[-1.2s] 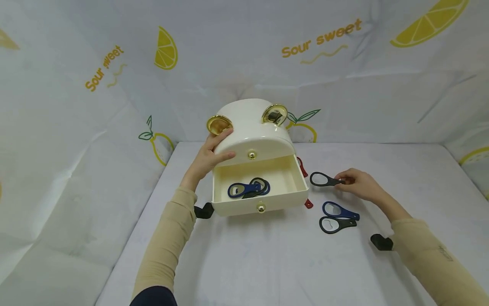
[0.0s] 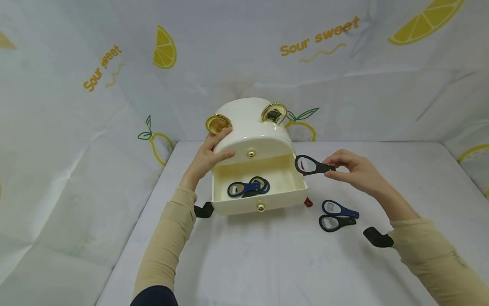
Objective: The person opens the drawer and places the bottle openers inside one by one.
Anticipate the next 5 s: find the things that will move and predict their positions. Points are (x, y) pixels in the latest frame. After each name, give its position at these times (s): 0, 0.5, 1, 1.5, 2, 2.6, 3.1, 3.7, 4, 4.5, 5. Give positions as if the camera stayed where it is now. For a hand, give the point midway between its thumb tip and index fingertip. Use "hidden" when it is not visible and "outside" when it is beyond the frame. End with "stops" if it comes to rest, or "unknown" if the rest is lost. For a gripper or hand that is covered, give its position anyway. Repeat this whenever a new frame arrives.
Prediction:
black bottle opener: (313, 167) (281, 166) (255, 176) (250, 186) (252, 186) (247, 186) stops
right hand: (331, 171) (301, 169) (271, 178) (264, 185) (265, 185) (263, 180) (272, 193) (269, 208) (267, 212) (267, 210) (261, 195)

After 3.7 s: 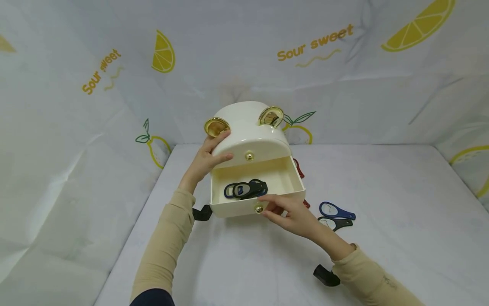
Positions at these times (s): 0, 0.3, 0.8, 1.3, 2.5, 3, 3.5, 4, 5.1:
cream rectangular drawer with gold knob: (257, 190) (256, 190) (256, 189) (254, 181) (252, 174) stops
right hand: (267, 210) (265, 213) (265, 212) (259, 196) (257, 176) (256, 175) (257, 176) (258, 176) (261, 189)

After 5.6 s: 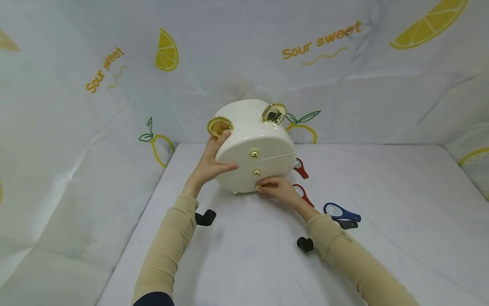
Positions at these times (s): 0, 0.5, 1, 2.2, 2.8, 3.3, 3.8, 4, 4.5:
cream curved drawer with gold knob: (258, 187) (258, 187) (262, 195) (264, 202) stops
right hand: (263, 189) (266, 196) (270, 212) (273, 226) (275, 227) (293, 207) (328, 191) (336, 193) (348, 200)

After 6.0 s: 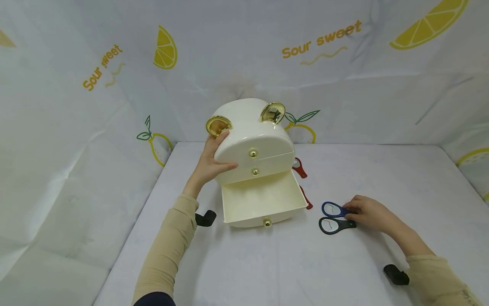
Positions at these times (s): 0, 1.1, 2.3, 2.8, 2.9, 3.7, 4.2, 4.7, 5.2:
blue bottle opener: (339, 211) (335, 198) (273, 189) (260, 195) (258, 197) (258, 203) stops
right hand: (352, 215) (348, 204) (286, 193) (271, 198) (269, 200) (269, 204) (269, 200) (279, 195) (309, 187)

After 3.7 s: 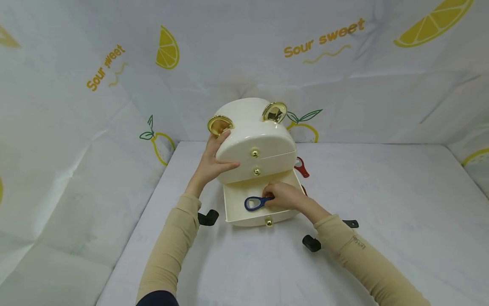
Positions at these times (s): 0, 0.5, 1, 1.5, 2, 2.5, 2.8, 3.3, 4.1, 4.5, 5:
black bottle opener: (350, 224) (350, 224) (350, 224) (350, 224) (350, 224) (350, 224) (344, 228) (344, 230) (338, 211) (312, 199) (276, 190)
right hand: (271, 203) (270, 200) (280, 195) (311, 187) (336, 201) (349, 220) (351, 229) (352, 232) (350, 212) (324, 200) (288, 191)

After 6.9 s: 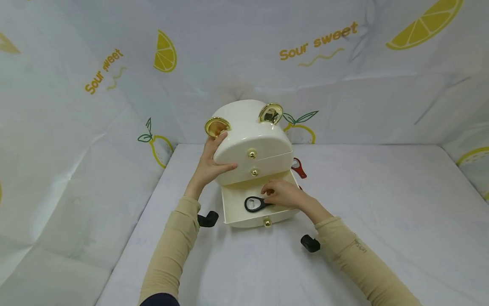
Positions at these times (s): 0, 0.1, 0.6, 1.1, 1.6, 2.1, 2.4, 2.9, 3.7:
red bottle opener: (300, 189) (300, 189) (300, 189) (300, 189) (308, 199) (308, 193) (311, 193) (316, 189) (303, 179)
right hand: (269, 199) (269, 198) (286, 185) (308, 181) (310, 193) (313, 197) (321, 198) (326, 194) (314, 183)

